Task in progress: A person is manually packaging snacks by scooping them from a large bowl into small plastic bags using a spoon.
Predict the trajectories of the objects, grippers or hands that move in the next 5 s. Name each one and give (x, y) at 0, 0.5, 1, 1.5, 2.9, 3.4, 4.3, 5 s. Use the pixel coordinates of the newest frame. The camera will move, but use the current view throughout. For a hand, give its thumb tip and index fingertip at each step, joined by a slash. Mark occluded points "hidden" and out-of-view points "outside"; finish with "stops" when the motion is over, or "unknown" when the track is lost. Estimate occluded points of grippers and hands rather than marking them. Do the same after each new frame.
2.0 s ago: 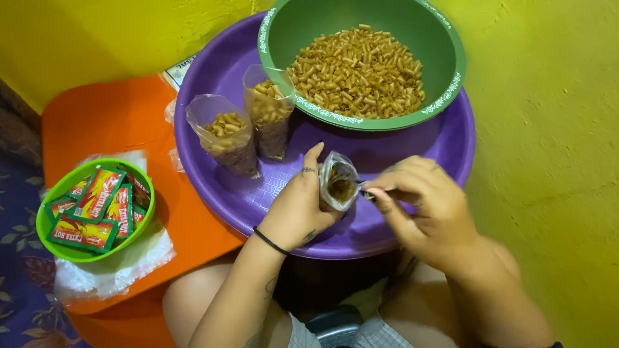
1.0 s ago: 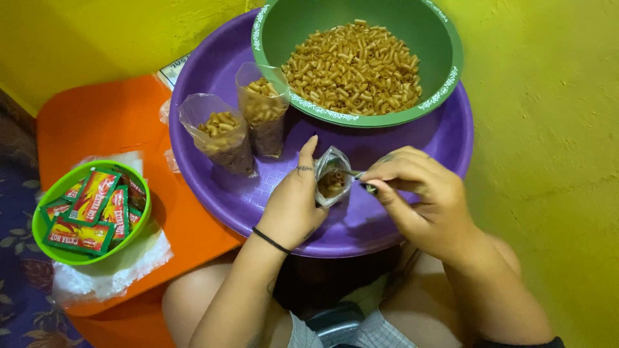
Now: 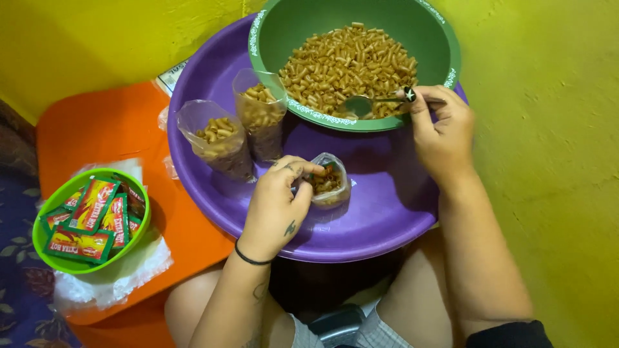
metal spoon: (385, 101) (392, 103) (402, 100) (405, 132) (345, 196) (348, 188) (346, 179) (353, 212)
left hand: (305, 188)/(325, 176) (296, 187)/(319, 165) (340, 210)/(326, 186) (333, 219)/(294, 149) (340, 209)/(288, 138) (344, 201)/(295, 137) (339, 215)/(288, 135) (338, 209)/(309, 138)
right hand: (411, 93)/(401, 102) (423, 82)/(410, 96) (440, 81)/(440, 85) (447, 103)/(448, 111) (355, 206)/(350, 195) (363, 200)/(353, 190) (367, 193)/(358, 182) (361, 213)/(360, 210)

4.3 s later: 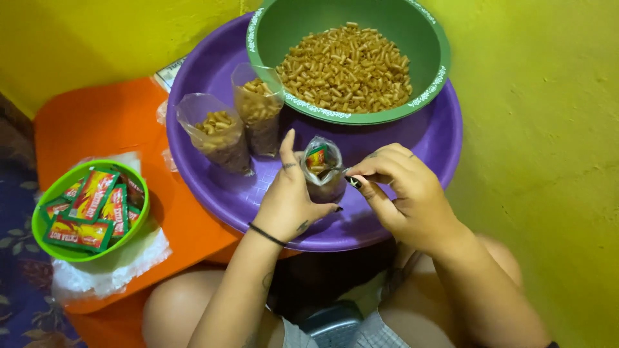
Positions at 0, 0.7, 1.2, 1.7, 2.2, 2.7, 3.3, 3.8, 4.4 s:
small clear plastic snack bag: (322, 169) (325, 175) (328, 172) (324, 173) (332, 173) (324, 181) (321, 191) stops
metal spoon: (342, 172) (349, 202) (358, 206) (351, 229) (360, 223) (359, 205) (348, 207) (361, 204) (389, 101)
left hand: (335, 210)/(286, 132) (335, 204)/(307, 136) (334, 204)/(306, 134) (332, 197)/(302, 134) (338, 196)/(314, 142) (329, 206)/(309, 149) (324, 221)/(306, 147) (324, 212)/(309, 158) (337, 232)/(310, 159)
right hand: (362, 185)/(354, 174) (357, 203)/(356, 200) (370, 207)/(366, 204) (371, 244)/(363, 237) (370, 229)/(366, 227) (377, 215)/(370, 211) (364, 211)/(357, 208) (383, 225)/(370, 212) (419, 101)/(411, 94)

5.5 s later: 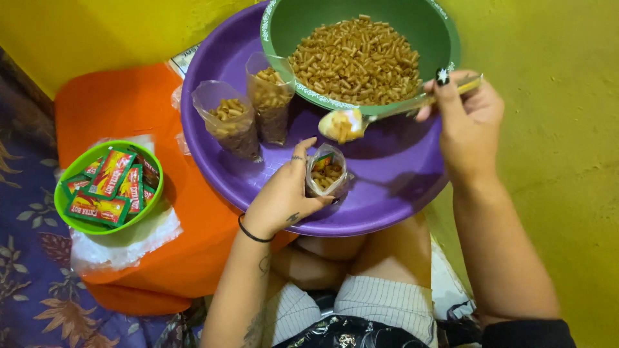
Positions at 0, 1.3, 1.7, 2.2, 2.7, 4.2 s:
metal spoon: (397, 108) (355, 186) (353, 189) (355, 180) (350, 179) (393, 94)
left hand: (327, 205)/(312, 140) (327, 196)/(315, 136) (326, 193)/(312, 136) (330, 197)/(311, 131) (326, 198)/(314, 135) (326, 190)/(340, 176)
right hand: (439, 83)/(433, 86) (368, 205)/(359, 194) (368, 199)/(359, 193) (372, 189)/(364, 185) (363, 186)/(360, 185) (420, 80)/(408, 86)

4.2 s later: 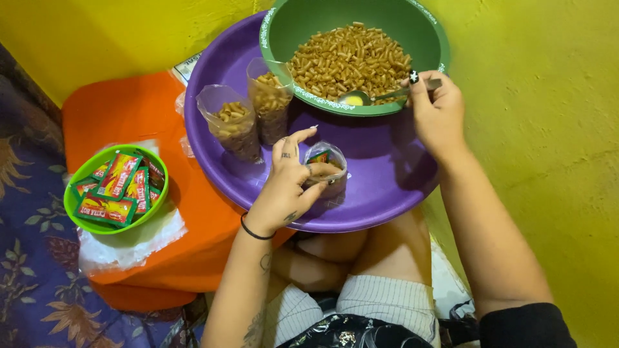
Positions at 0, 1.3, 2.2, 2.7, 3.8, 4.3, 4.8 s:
metal spoon: (389, 94) (346, 176) (356, 174) (347, 186) (391, 90) (399, 91) (388, 123)
left hand: (325, 186)/(339, 173) (328, 195)/(316, 142) (325, 189)/(316, 133) (329, 202)/(316, 134) (304, 178)/(308, 147) (334, 209)/(308, 141) (333, 198)/(323, 151)
right hand: (414, 80)/(403, 85) (358, 187)/(354, 181) (370, 185)/(360, 179) (361, 191)/(356, 188) (415, 75)/(406, 86) (438, 65)/(430, 77) (425, 102)/(414, 112)

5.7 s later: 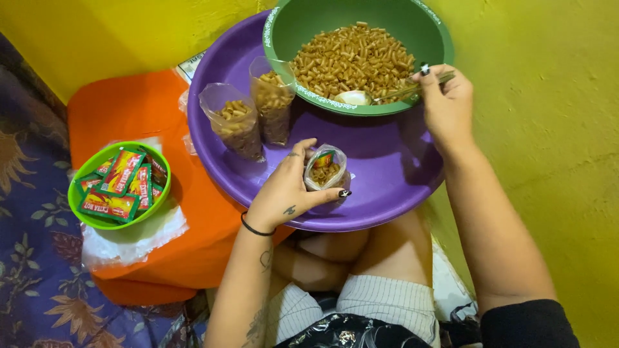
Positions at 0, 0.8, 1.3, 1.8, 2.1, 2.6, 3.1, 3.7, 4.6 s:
metal spoon: (394, 92) (370, 149) (352, 192) (360, 192) (356, 200) (372, 190) (372, 178) (407, 34) (398, 26)
left hand: (339, 197)/(313, 145) (334, 207)/(315, 141) (331, 208)/(324, 142) (331, 195)/(327, 140) (333, 208)/(329, 143) (324, 192)/(326, 140) (330, 197)/(325, 141) (331, 187)/(322, 142) (330, 184)/(330, 147)
right hand: (422, 70)/(418, 77) (395, 164)/(391, 154) (358, 194)/(357, 193) (367, 207)/(364, 200) (361, 213)/(357, 205) (380, 205)/(373, 198) (383, 189)/(376, 185) (423, 43)/(421, 29) (404, 10)/(401, 12)

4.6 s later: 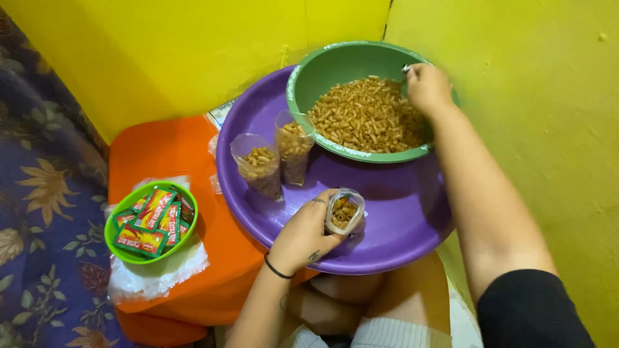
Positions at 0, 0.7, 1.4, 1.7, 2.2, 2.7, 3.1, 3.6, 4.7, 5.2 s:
metal spoon: (405, 85) (390, 66) (390, 95) (431, 107) (420, 108) (418, 129) (424, 128) (386, 182) (409, 227) (388, 207)
left hand: (346, 233)/(345, 198) (347, 236)/(343, 198) (347, 238)/(339, 196) (350, 248)/(333, 190) (346, 237)/(337, 199) (354, 242)/(338, 200) (350, 244)/(341, 201) (348, 239)/(334, 201) (333, 230)/(338, 195) (356, 251)/(342, 201)
right hand: (411, 72)/(408, 73) (402, 62)/(396, 54) (408, 92)/(401, 92) (440, 99)/(437, 99) (444, 101)/(434, 97) (449, 106)/(441, 113) (469, 99)/(459, 108) (432, 176)/(413, 181) (441, 196)/(432, 206) (401, 203)/(395, 206)

